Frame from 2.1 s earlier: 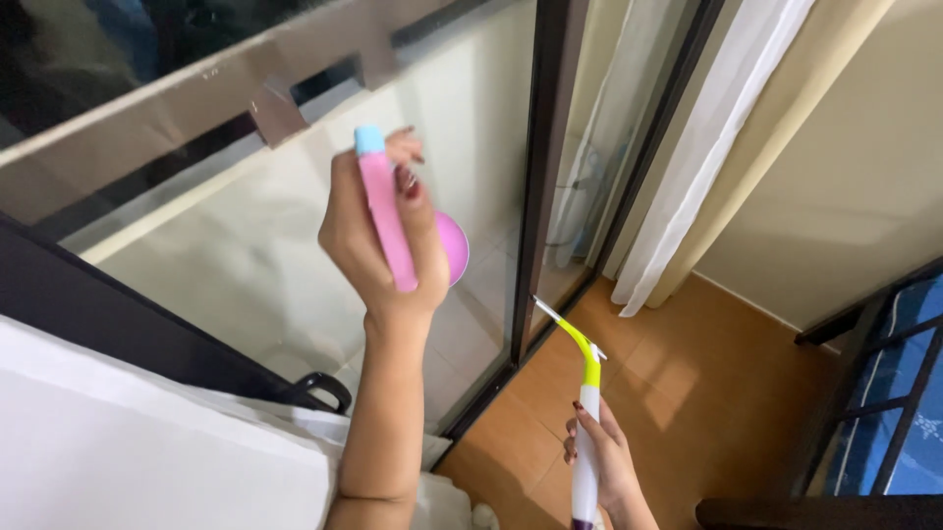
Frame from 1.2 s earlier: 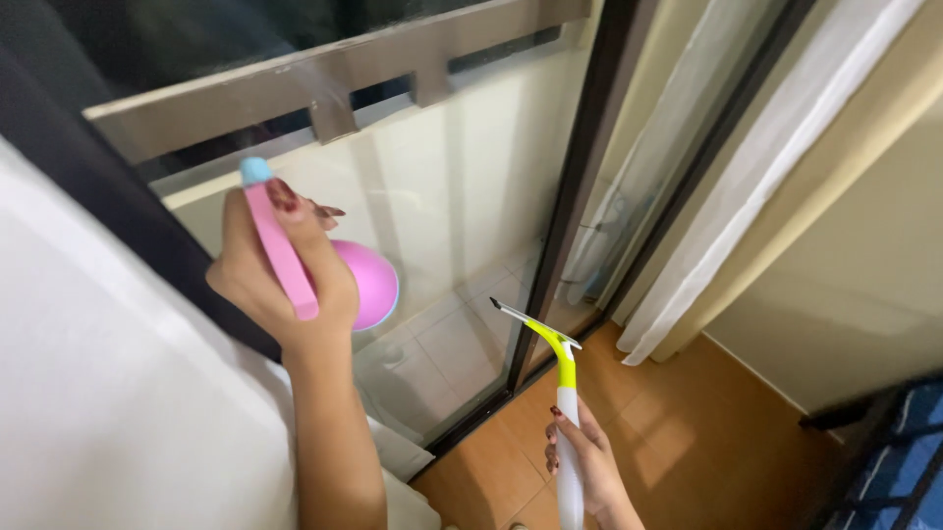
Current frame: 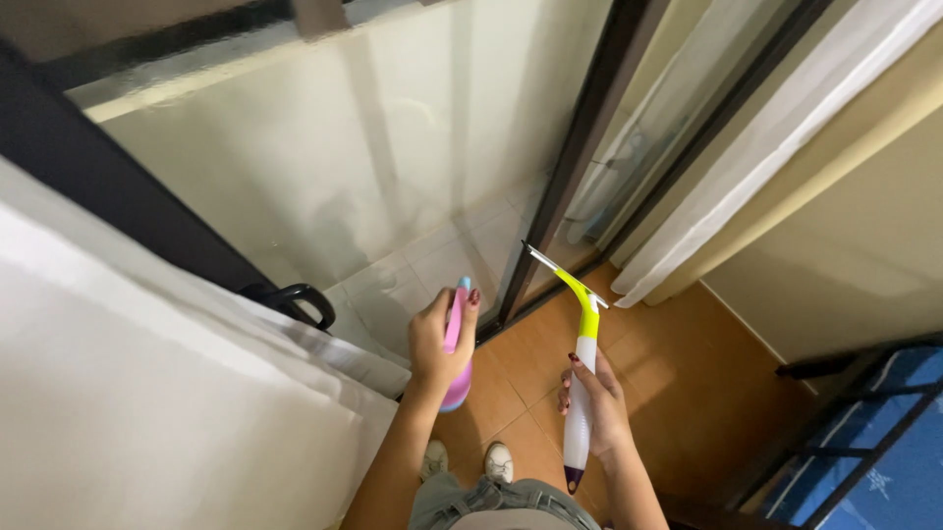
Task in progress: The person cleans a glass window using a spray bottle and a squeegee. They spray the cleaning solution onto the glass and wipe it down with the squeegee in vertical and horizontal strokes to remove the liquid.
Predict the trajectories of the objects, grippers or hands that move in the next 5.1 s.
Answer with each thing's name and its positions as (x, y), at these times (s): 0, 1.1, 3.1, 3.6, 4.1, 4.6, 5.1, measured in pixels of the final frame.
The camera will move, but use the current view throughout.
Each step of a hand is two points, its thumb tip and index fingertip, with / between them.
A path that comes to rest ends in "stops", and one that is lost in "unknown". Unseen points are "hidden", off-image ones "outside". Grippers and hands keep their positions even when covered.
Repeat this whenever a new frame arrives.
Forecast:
pink spray bottle: (455, 361) (402, 404) hidden (321, 349) (333, 359) (344, 369) (306, 381)
lime green and white squeegee: (586, 342) (564, 288) outside outside outside outside (422, 187)
left hand: (475, 296)/(468, 308) (405, 327)/(395, 341) unknown
right hand: (575, 362)/(571, 348) (552, 315)/(550, 303) unknown

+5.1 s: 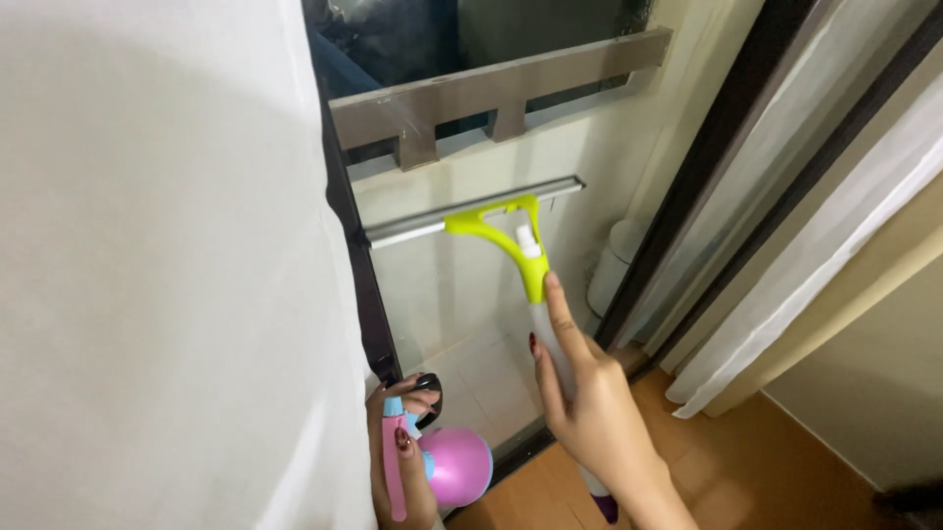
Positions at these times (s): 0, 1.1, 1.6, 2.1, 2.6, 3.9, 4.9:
pink spray bottle: (439, 464) (455, 480) (444, 437) (476, 457) (462, 450) (492, 463) (480, 464)
lime green and white squeegee: (539, 302) (798, 88) outside (725, 73) (610, 241) (772, 66) (622, 303)
left hand: (401, 435)/(423, 404) (415, 434)/(433, 421) (436, 424)/(454, 417) (439, 429)/(459, 412) (419, 415)/(444, 401) (458, 429)/(484, 412) (448, 433)/(476, 412)
right hand: (537, 354)/(554, 274) outside outside outside (613, 278)/(633, 220) outside/(769, 32) (620, 330)/(646, 297)

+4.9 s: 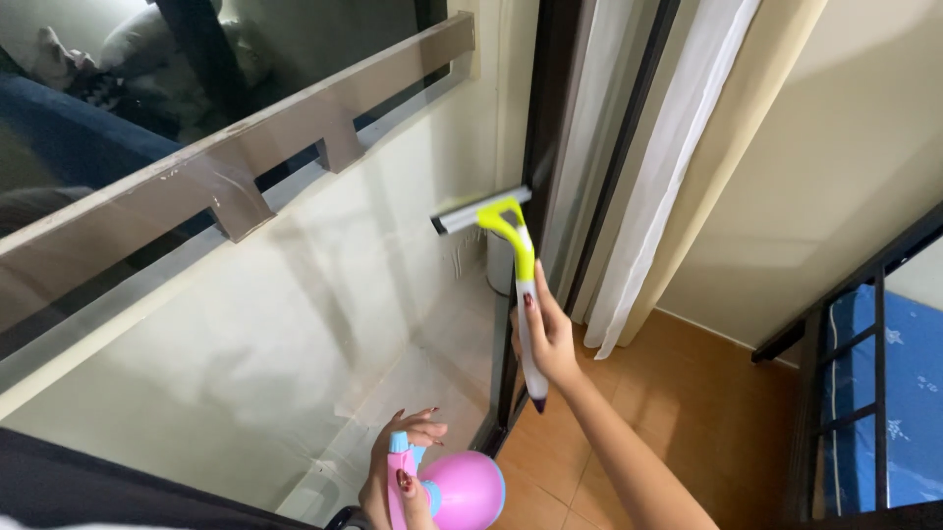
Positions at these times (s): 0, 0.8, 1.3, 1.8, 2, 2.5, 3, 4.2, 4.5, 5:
pink spray bottle: (446, 490) hidden hidden (438, 418) (424, 424) (419, 445) (420, 475) (445, 525) (441, 510) (429, 503)
lime green and white squeegee: (525, 277) outside outside (568, 38) (583, 41) outside (535, 133) (582, 77) (535, 91) (512, 327)
right hand: (530, 302)/(543, 264) outside outside (562, 108)/(594, 18) (584, 107)/(612, 17) outside (535, 191)/(559, 115) (555, 31)/(557, 5) (531, 138)/(560, 77) (513, 354)/(524, 318)

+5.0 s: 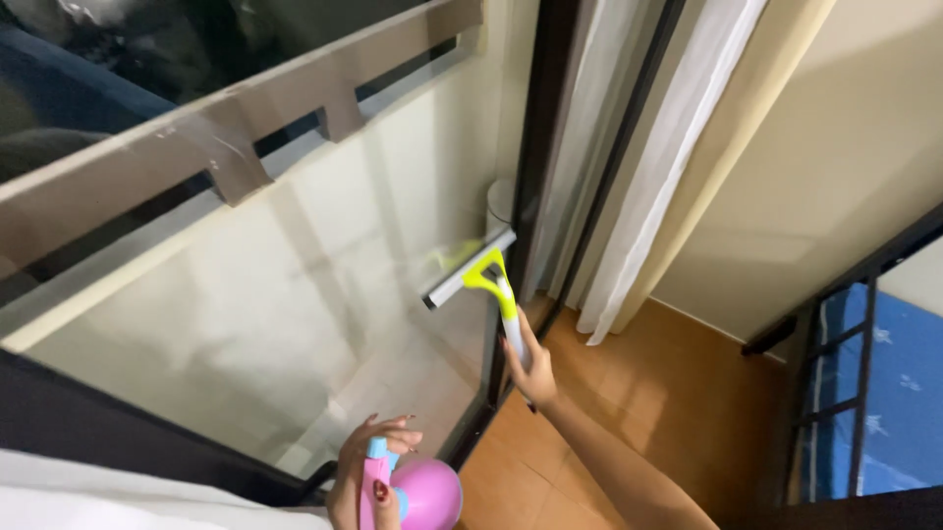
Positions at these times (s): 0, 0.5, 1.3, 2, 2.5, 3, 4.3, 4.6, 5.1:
pink spray bottle: (413, 495) (395, 490) (384, 502) (390, 489) (405, 515) (400, 520) (383, 502) (383, 499) (377, 494)
lime green and white squeegee: (508, 314) (548, 302) (470, 290) (480, 366) (442, 307) (452, 345) (486, 147) (487, 244) (468, 231)
left hand: (382, 482)/(397, 445) (373, 472)/(393, 439) (340, 513)/(361, 465) (330, 496)/(362, 453) (347, 525)/(374, 472) (350, 525)/(381, 477) (303, 512)/(343, 458) (305, 511)/(343, 453) (302, 496)/(334, 446)
right hand: (508, 341)/(521, 304) (546, 333)/(557, 298) (482, 331)/(490, 286) (498, 401)/(498, 365) (459, 344)/(460, 299) (468, 378)/(463, 342) (497, 188)/(509, 134) (498, 276)/(503, 241) (481, 267)/(483, 227)

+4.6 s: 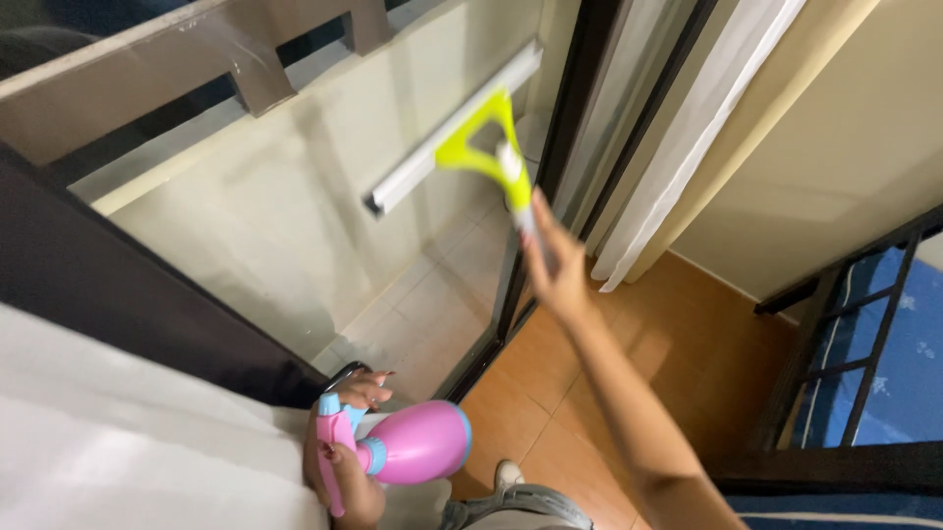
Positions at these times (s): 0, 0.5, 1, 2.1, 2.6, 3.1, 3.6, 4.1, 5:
pink spray bottle: (401, 445) (391, 437) (379, 441) hidden hidden hidden (424, 460) stops
lime green and white squeegee: (517, 200) (503, 185) (447, 127) (567, 165) (539, 232) (531, 183) (480, 65) (475, 271) (465, 315)
left hand: (327, 451)/(363, 398) (321, 434)/(351, 389) (318, 442)/(337, 415) unknown
right hand: (526, 235)/(535, 198) (512, 224)/(520, 182) (493, 127)/(453, 99) (566, 192)/(573, 162) (539, 256)/(543, 231) (533, 225)/(543, 174) (474, 130)/(515, 51) (480, 305)/(494, 260) (470, 346)/(481, 309)

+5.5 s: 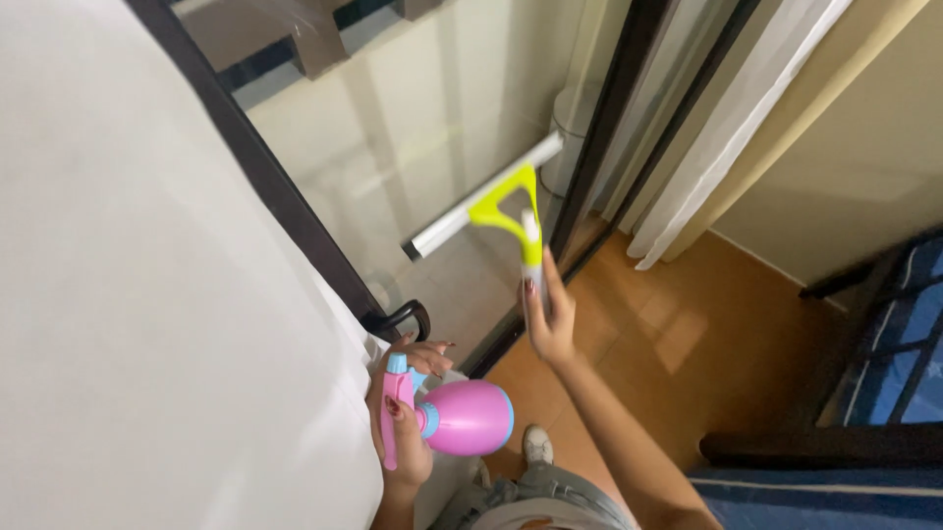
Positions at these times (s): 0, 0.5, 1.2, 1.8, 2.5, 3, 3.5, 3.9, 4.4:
pink spray bottle: (451, 418) (458, 409) (481, 378) (496, 361) (478, 388) (489, 381) (491, 359) (484, 367) (476, 374)
lime green and white squeegee: (532, 259) (513, 252) (497, 314) (520, 318) (494, 291) (480, 320) (476, 348) (472, 366) (468, 378)
left hand: (392, 403)/(431, 364) (414, 403)/(441, 365) (460, 383)/(468, 363) (477, 356)/(475, 349) (469, 363)/(463, 358) (492, 366)/(485, 363) (489, 349)/(483, 349) (482, 360)/(475, 361) (473, 366)/(465, 371)
right hand: (529, 288)/(544, 251) (516, 275)/(526, 243) (499, 335)/(508, 310) (523, 339)/(529, 317) (503, 304)/(503, 291) (485, 331)/(485, 319) (478, 359)/(477, 348) (476, 377)/(476, 366) (475, 391)/(476, 380)

